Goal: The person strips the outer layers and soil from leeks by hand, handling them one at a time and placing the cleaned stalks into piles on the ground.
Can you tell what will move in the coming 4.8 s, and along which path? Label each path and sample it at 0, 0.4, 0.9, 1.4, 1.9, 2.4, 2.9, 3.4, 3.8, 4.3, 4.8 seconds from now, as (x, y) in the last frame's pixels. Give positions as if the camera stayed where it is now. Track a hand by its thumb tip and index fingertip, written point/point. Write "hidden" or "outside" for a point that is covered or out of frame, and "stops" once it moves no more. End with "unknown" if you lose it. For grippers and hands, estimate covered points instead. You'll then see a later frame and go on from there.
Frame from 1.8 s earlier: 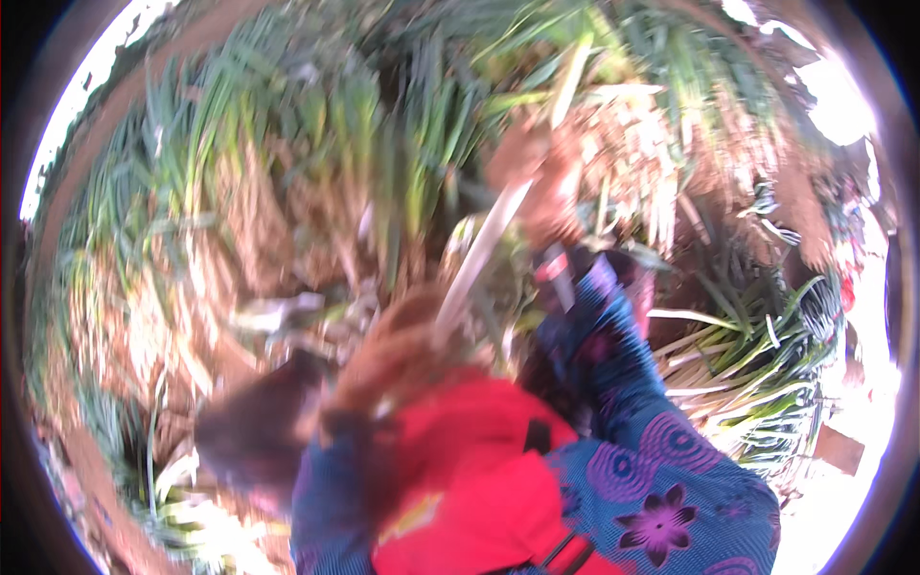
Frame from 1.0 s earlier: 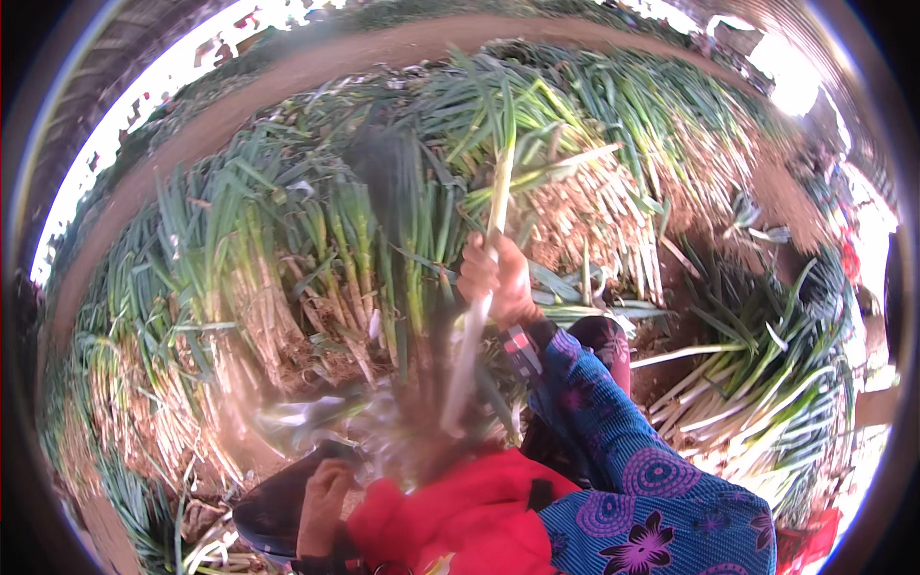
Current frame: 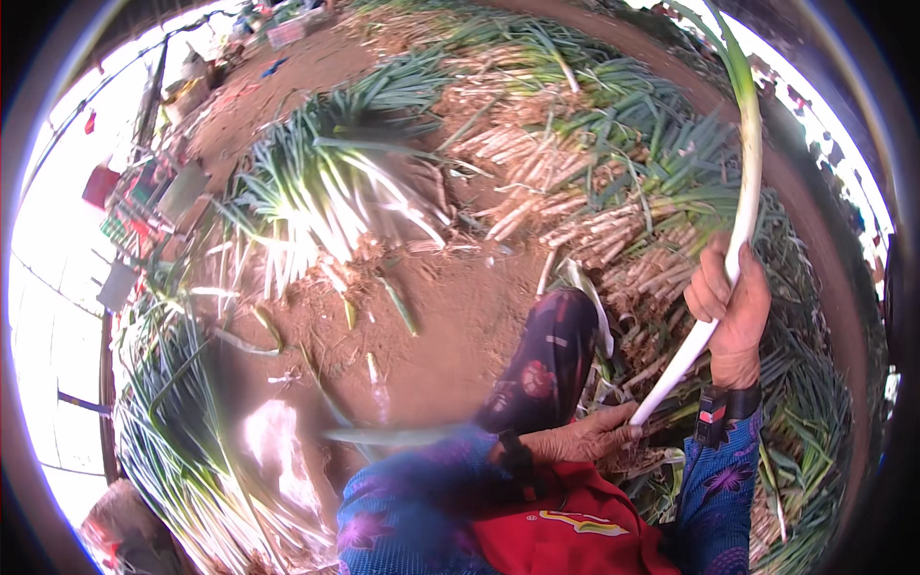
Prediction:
long white leek with forked leaves: (747, 208) (368, 93) hidden hidden hidden hidden hidden hidden hidden hidden hidden
thick leafy leek: hidden hidden hidden (732, 395) (732, 395) (732, 395) (732, 395) (732, 395) (730, 378) (739, 368) (757, 355)
left hand: (640, 432)/(650, 418) (393, 225)/(409, 233) (505, 232)/(500, 216) (700, 290)/(698, 284) (705, 321)/(703, 318) (713, 344)/(711, 339) (708, 347)/(707, 345) (707, 351)/(706, 350) (699, 355)/(701, 351) (693, 359)/(697, 357) (691, 349)/(689, 346)
right hand: (746, 244)/(711, 242) (578, 198)/(554, 181) (711, 400)/(702, 392) (662, 461)/(655, 457) (638, 461)/(634, 457) (625, 432)/(623, 441) (664, 424)/(658, 421) (645, 449)/(643, 456) (673, 395)/(669, 401) (714, 381)/(704, 377) (683, 376)/(673, 377)

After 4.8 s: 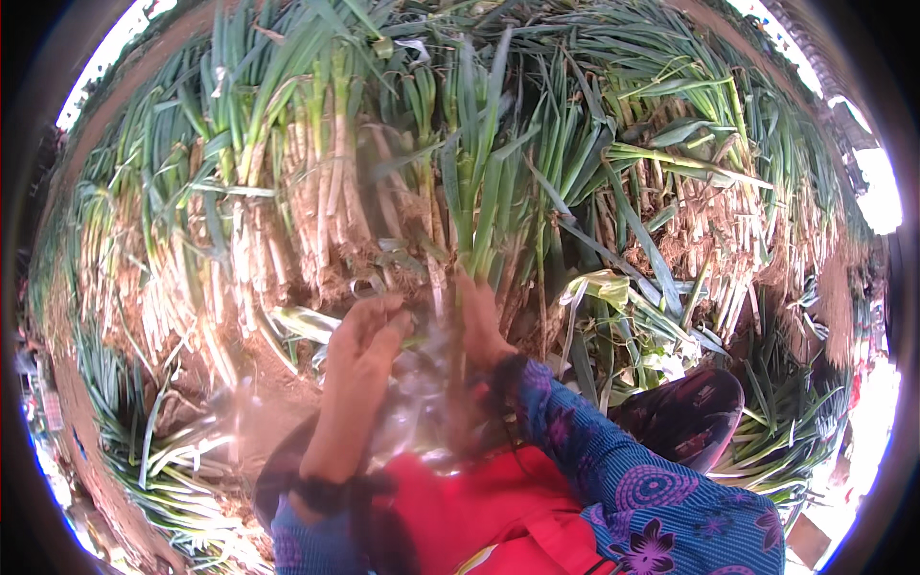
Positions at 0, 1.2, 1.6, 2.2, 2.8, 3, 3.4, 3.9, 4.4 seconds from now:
thick leafy leek: (469, 266) (236, 418) (243, 436) (273, 341) (248, 529) (245, 549) (291, 492) (275, 498) (305, 528)
left hand: (399, 319)/(400, 300) (227, 280)/(237, 262) (172, 321)/(177, 313) (184, 324)/(193, 318) (247, 294)/(265, 274) (227, 304)/(245, 278) (297, 285)/(312, 258) (343, 298)/(354, 277) (314, 303)/(333, 273)
right hand: (464, 265)/(459, 275) (455, 261)/(451, 251) (639, 247)/(631, 234) (688, 260)/(685, 262) (463, 359)/(457, 339) (499, 357)/(495, 382) (396, 333)/(400, 278) (384, 309)/(392, 290) (362, 365)/(351, 322)

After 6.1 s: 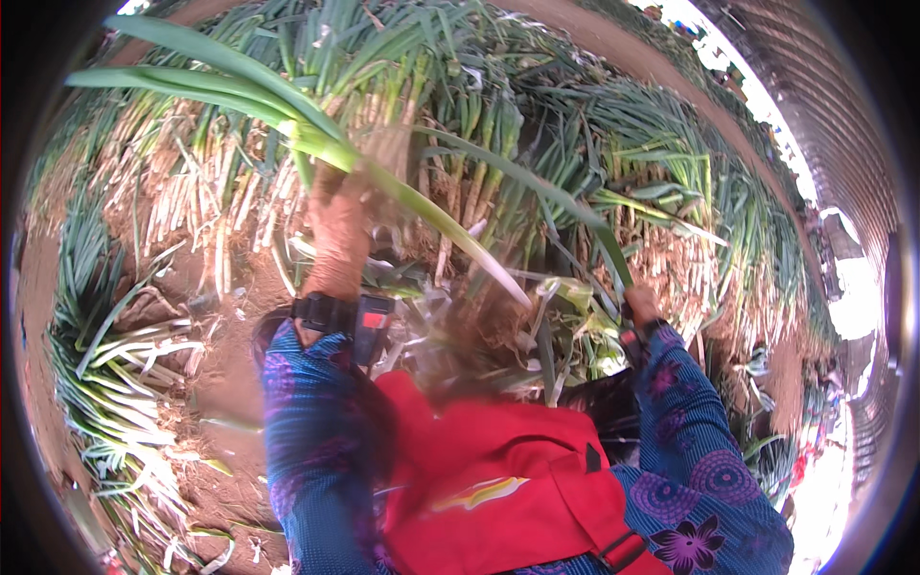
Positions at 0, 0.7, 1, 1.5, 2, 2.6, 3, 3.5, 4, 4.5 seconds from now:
thick leafy leek: (377, 175) (407, 195) (386, 240) (431, 192) (473, 185) (494, 197) (510, 195) (466, 200) (430, 225) (417, 235)
left hand: (359, 163)/(359, 156) (308, 167)/(359, 165) (292, 177)/(292, 163) (446, 223)/(449, 210) (499, 228)/(483, 217) (496, 243)/(494, 235) (327, 210)/(316, 200) (466, 194)/(482, 187) (451, 230)/(439, 218) (441, 230)/(428, 226)
right hand: (618, 296)/(622, 298) (486, 276)/(471, 279) (496, 312)/(482, 309) (482, 274)/(479, 251) (515, 272)/(528, 250) (520, 281)/(508, 263) (532, 242)/(510, 241) (521, 272)/(487, 280) (494, 314)/(490, 301) (476, 332)/(475, 318)

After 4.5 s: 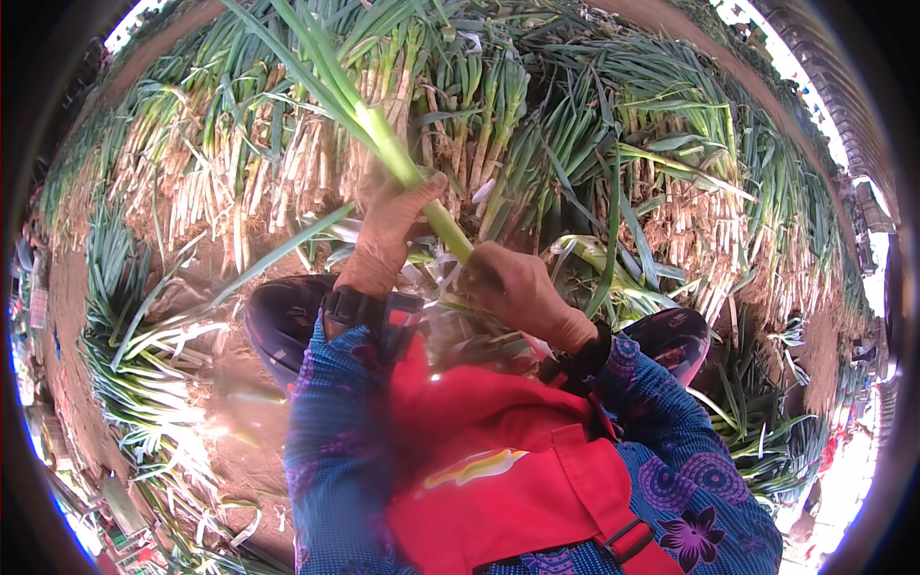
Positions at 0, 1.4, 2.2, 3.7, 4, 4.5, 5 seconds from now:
thick leafy leek: (415, 184) (330, 207) (326, 232) (341, 219) (370, 212) (343, 230) (260, 223)
left hand: (438, 176)/(432, 175) (241, 158)/(252, 166) (233, 176)/(245, 188) (245, 148)/(260, 159) (293, 132)/(307, 148) (268, 154)/(282, 167) (231, 186)/(245, 191)
right hand: (481, 283)/(480, 267) (683, 238)/(684, 232) (594, 296)/(573, 298) (633, 268)/(616, 266) (531, 268)/(511, 244) (564, 205)/(554, 211) (533, 355)/(510, 328)

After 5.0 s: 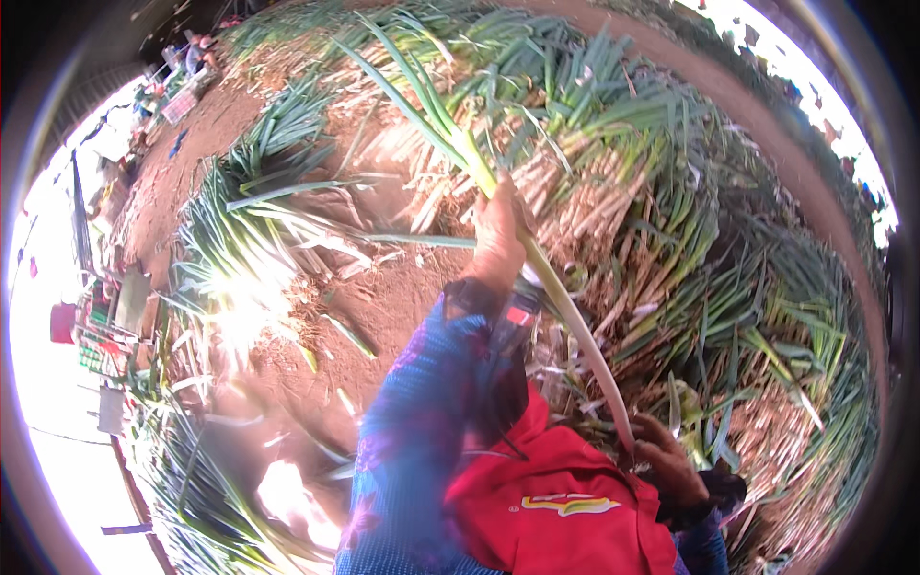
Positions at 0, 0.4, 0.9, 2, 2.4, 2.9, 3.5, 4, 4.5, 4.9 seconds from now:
thick leafy leek: (515, 223) (369, 132) (275, 244) hidden hidden hidden hidden hidden hidden hidden
thin green leek: hidden hidden hidden (659, 356) (663, 349) (658, 341) (671, 305) (669, 325) (665, 334) (643, 278)
left hand: (503, 176)/(508, 189) (378, 114)/(382, 121) (303, 238)/(294, 252) (757, 281)/(750, 295) (731, 286)/(740, 286) (654, 312)/(648, 319) (684, 301)/(687, 294) (679, 325)/(684, 320) (676, 327)/(687, 319) (652, 265)/(658, 257)
right hand: (638, 446)/(628, 420) (568, 322)/(556, 301) (554, 252)/(542, 243) (642, 381)/(642, 381) (651, 363)/(647, 362) (659, 400)/(645, 388) (681, 330)/(672, 322) (677, 342)/(667, 328) (687, 359)/(678, 351) (726, 406)/(721, 403)

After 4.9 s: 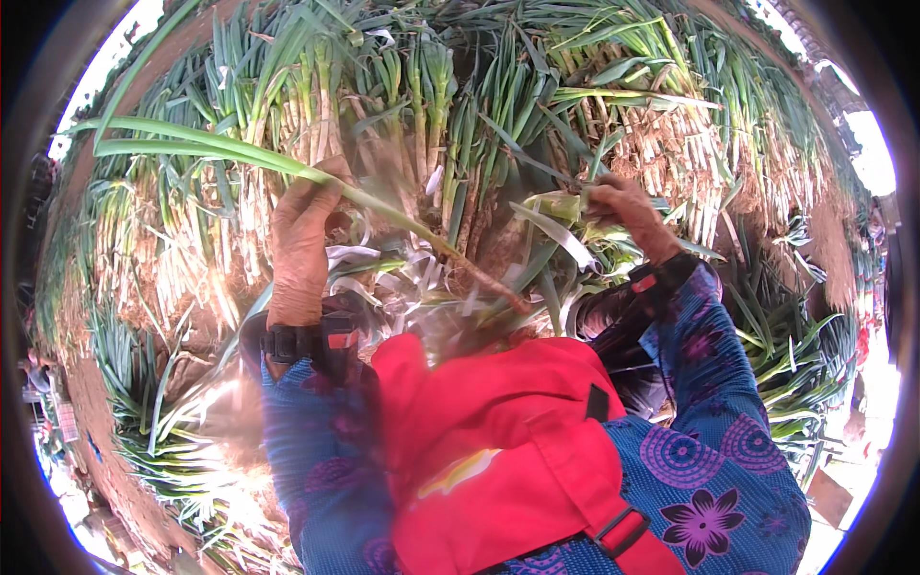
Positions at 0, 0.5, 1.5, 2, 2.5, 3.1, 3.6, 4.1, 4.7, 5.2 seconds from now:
thin green leek: (352, 194) (534, 160) (605, 175) (607, 175) (599, 172) (597, 171) (636, 167) (616, 174) (625, 187) (641, 202)
left hand: (335, 183)/(339, 165) (538, 180)/(534, 167) (594, 220)/(592, 210) (572, 202)/(566, 193) (578, 211)/(560, 187) (550, 191)/(546, 196) (358, 243)/(352, 247) (579, 223)/(572, 213) (590, 244)/(592, 242) (600, 244)/(608, 254)
right hand: (590, 190)/(585, 190) (542, 144)/(523, 146) (628, 145)/(608, 149) (637, 143)/(624, 150) (645, 138)/(631, 145) (646, 140)/(631, 145) (709, 152)/(694, 150) (665, 139)/(645, 140) (661, 147)/(639, 148) (685, 156)/(663, 154)

